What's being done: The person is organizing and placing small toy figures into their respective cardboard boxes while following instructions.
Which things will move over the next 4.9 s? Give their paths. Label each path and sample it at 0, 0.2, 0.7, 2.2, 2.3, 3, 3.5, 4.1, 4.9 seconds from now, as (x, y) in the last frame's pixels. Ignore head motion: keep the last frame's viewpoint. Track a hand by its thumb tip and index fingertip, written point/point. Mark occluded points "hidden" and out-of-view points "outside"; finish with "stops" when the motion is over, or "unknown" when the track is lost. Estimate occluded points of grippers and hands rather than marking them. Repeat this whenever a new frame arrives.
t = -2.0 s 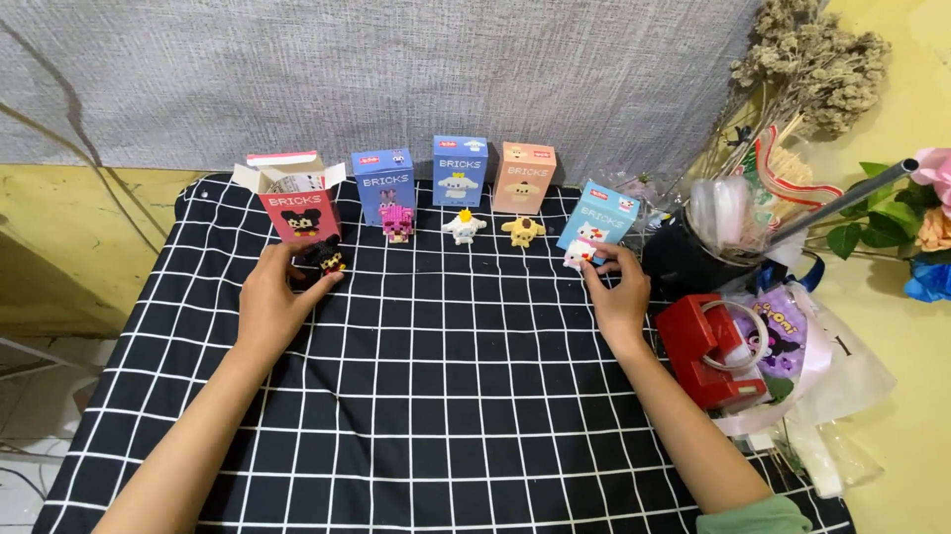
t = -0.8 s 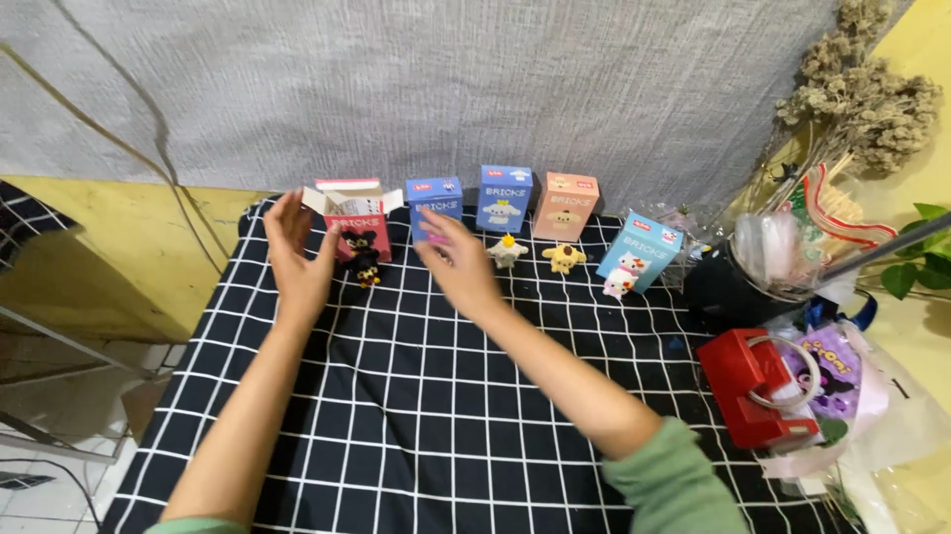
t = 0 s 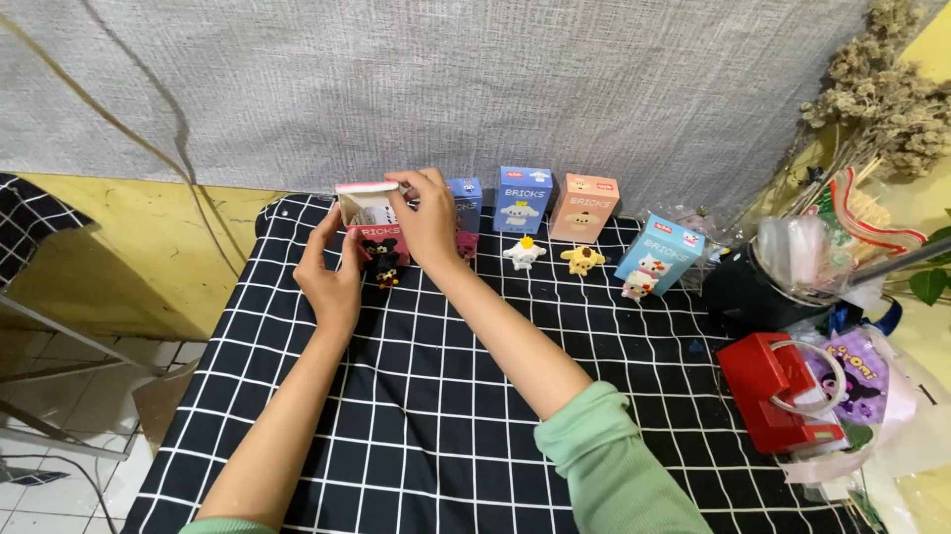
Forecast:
blue Bricks box with rabbit picture: (465, 205) (465, 205) (465, 205) (451, 211) (450, 211) (451, 191) (470, 265) (512, 300) (512, 313)
left hand: (353, 228)/(339, 207) (354, 230)/(354, 214) (351, 224)/(342, 216) (374, 231)/(355, 215) (382, 230)/(358, 212) (403, 227)/(389, 200) (479, 311)/(462, 259) (497, 331)/(501, 285) (507, 336)/(515, 293)
right hand: (391, 191)/(388, 176) (387, 185)/(384, 173) (385, 207)/(381, 196) (453, 188)/(439, 180) (451, 190)/(441, 189) (463, 187)/(444, 167) (498, 257)/(473, 235) (553, 310)/(538, 338) (530, 321)/(535, 319)

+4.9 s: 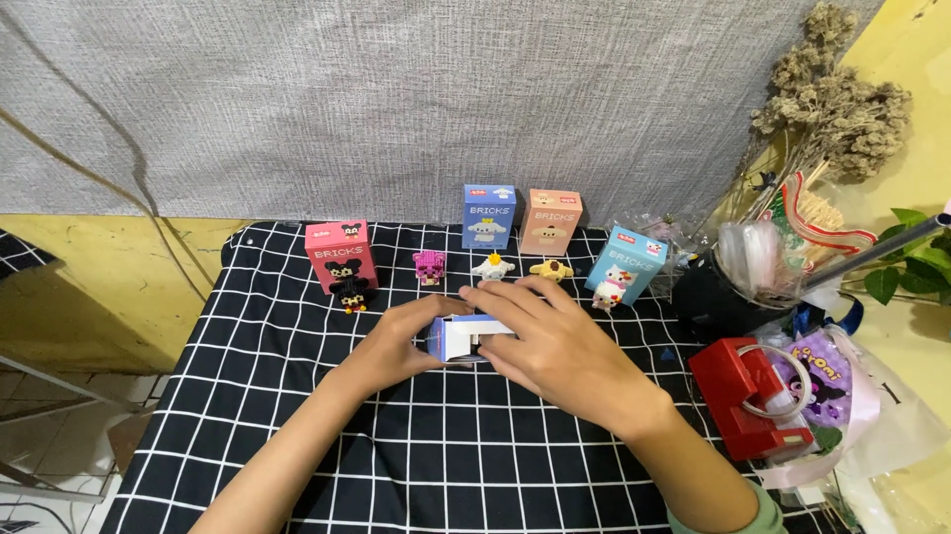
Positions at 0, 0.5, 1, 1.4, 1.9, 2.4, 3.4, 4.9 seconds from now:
blue Bricks box with rabbit picture: (464, 340) (458, 343) (463, 354) (465, 361) (468, 359) (463, 356) (446, 355) (455, 349)
left hand: (468, 360)/(473, 316) (469, 380)/(470, 323) (465, 376)/(468, 337) (473, 372)/(477, 344) (483, 399)/(482, 357) (477, 387)/(474, 342) stops
right hand: (481, 347)/(487, 345) (464, 354)/(472, 348) (486, 365)/(471, 364) (492, 380)/(486, 370) (479, 373)/(483, 367) (451, 346)/(446, 321) (445, 347)/(426, 321) (463, 368)/(441, 330)

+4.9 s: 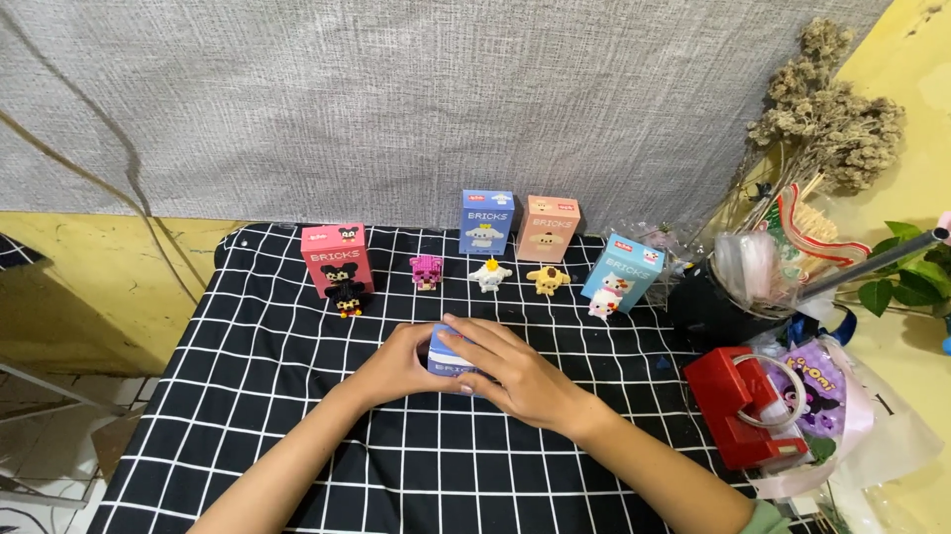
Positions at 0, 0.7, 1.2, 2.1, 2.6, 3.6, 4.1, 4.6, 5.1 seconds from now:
blue Bricks box with rabbit picture: (450, 356) (463, 368) (464, 363) (464, 346) (404, 227) (414, 231) stops
left hand: (466, 393)/(465, 353) (443, 349)/(467, 326) (453, 348)/(462, 337) (415, 345)/(418, 307) (288, 279)/(302, 271) (338, 296)/(337, 275) (342, 299)/(347, 280) (339, 297)/(345, 281) (333, 296)/(344, 280)
right hand: (459, 376)/(437, 337) (477, 357)/(456, 337) (468, 363)/(450, 344) (476, 346)/(457, 313) (411, 228)/(397, 203) (538, 337)/(539, 321) (550, 347)/(590, 299) (547, 352)/(582, 315) (537, 351)/(567, 303)

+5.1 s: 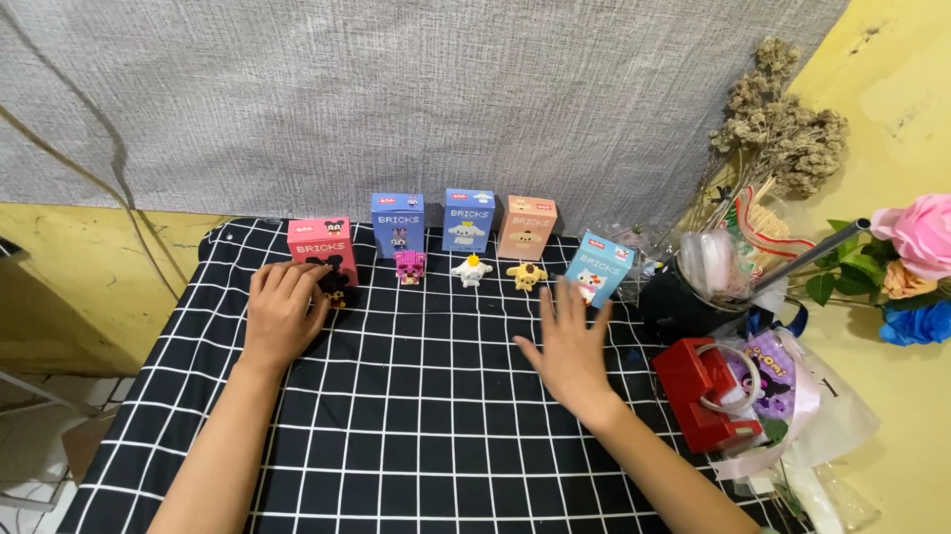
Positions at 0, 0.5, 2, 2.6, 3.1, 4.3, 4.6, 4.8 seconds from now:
left hand: (318, 284)/(329, 269) (313, 284)/(330, 270) (263, 285)/(274, 284) (261, 284)/(266, 274) (259, 281)/(257, 281) (260, 286)/(264, 271) (257, 283)/(260, 263) (257, 284)/(259, 262)
right hand: (515, 340)/(543, 294) (485, 340)/(508, 299) (554, 336)/(542, 344) (554, 335)/(542, 340) (557, 333)/(540, 332) (574, 320)/(584, 291) (571, 321)/(585, 291) (571, 323)/(594, 280)

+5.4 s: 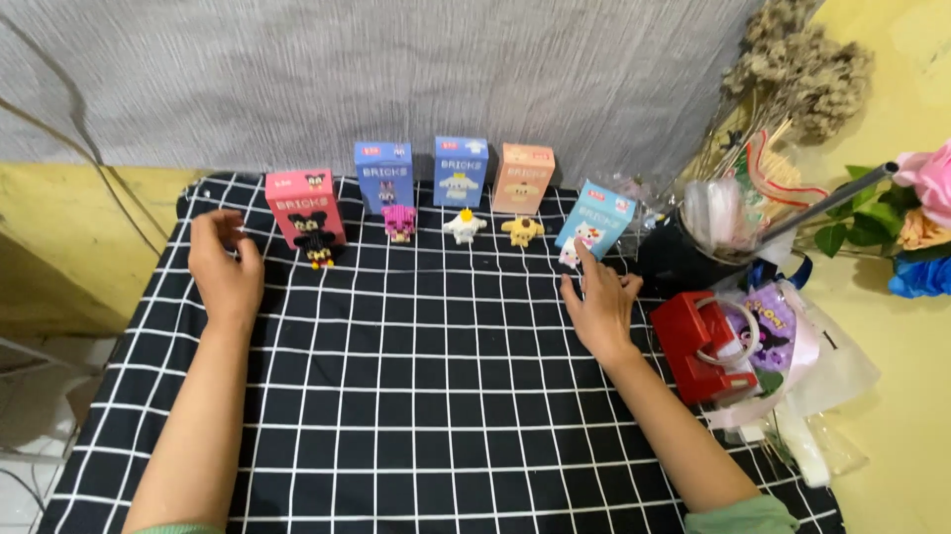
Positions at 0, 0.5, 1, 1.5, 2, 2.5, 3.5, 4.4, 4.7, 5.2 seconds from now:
left hand: (236, 238)/(236, 219) (236, 243)/(235, 220) (237, 245)/(237, 224) (236, 246)/(236, 224) (245, 247)/(243, 216) (282, 264)/(308, 240) (282, 264)/(310, 241) (281, 256)/(309, 243) (277, 254)/(308, 233) (252, 252)/(270, 245)
right hand: (566, 280)/(578, 245) (516, 260)/(524, 213) (490, 272)/(509, 224) (441, 270)/(449, 215) (436, 268)/(448, 217) (502, 334)/(502, 276) (537, 363)/(537, 308) (539, 363)/(537, 311) (538, 364)/(532, 320) (536, 366)/(529, 323)

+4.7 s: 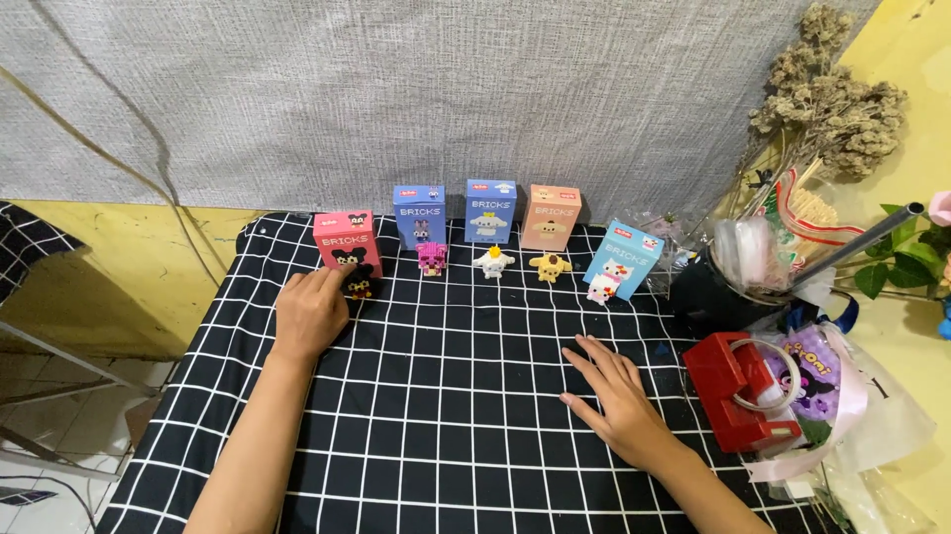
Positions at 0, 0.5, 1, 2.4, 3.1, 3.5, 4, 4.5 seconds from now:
left hand: (324, 283)/(352, 265) (302, 282)/(317, 275) (303, 281)/(318, 273) (308, 277)/(311, 264) (308, 274)/(310, 257) stops
right hand: (566, 398)/(561, 352) (565, 400)/(558, 356) (565, 401)/(558, 357) (590, 370)/(586, 338) (618, 288)/(651, 236) (610, 284)/(640, 239) (614, 285)/(642, 241) (617, 288)/(643, 242)

